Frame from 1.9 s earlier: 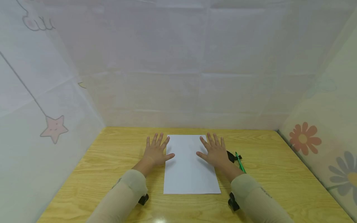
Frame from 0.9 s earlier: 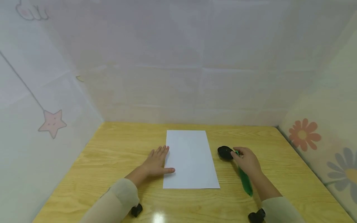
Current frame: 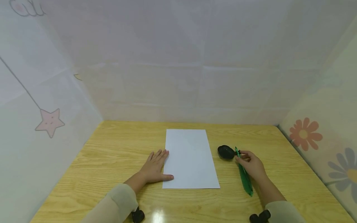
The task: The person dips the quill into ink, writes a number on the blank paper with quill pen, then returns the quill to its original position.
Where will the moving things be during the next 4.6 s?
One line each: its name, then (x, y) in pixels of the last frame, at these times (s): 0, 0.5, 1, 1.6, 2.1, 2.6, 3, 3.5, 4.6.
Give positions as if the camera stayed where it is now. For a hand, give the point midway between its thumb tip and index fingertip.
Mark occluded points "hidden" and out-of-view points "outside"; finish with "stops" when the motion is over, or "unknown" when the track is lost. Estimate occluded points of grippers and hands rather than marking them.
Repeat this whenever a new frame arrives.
green feather quill pen: (243, 172) (243, 171) (244, 171) (242, 170) (240, 168) (237, 165) (233, 161) (231, 160) (254, 143)
right hand: (241, 155) (242, 157) (243, 156) (244, 152) (243, 151) (242, 147) stops

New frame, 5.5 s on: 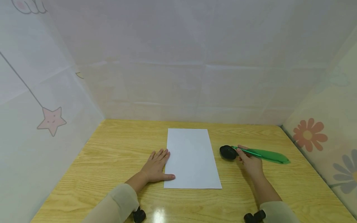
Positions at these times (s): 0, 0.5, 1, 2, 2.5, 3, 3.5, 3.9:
green feather quill pen: (258, 154) (258, 153) (257, 151) (251, 149) (251, 149) (239, 146) (226, 140) (220, 139)
right hand: (242, 148) (241, 149) (239, 150) (235, 152) (234, 151) (224, 146) (211, 141) (207, 140)

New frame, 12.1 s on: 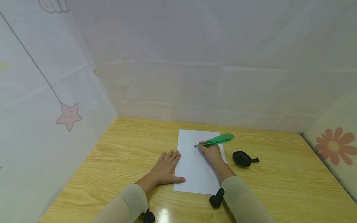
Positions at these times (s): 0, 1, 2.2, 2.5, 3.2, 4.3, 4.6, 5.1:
green feather quill pen: hidden (213, 143) (212, 145) (212, 146) (212, 148) (212, 151) stops

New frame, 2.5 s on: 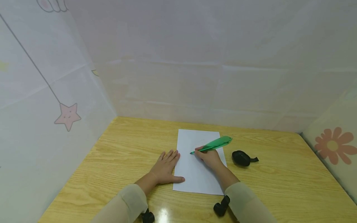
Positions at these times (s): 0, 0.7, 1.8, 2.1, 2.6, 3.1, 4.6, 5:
green feather quill pen: (211, 146) (211, 148) (211, 151) (211, 152) (212, 153) (214, 155) (219, 159) (221, 160)
right hand: (199, 152) (199, 154) (198, 159) (199, 159) (199, 161) (200, 163) (205, 168) (206, 169)

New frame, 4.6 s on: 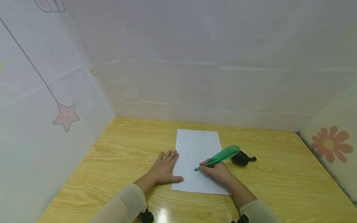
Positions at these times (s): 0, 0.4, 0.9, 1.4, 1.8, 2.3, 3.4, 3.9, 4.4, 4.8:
green feather quill pen: (218, 159) (219, 159) (222, 160) (225, 160) (227, 160) (229, 159) (233, 157) (233, 156) (233, 154) (232, 153)
right hand: (204, 168) (205, 169) (208, 169) (211, 170) (213, 169) (215, 168) (218, 164) (218, 162) (218, 160) (218, 158)

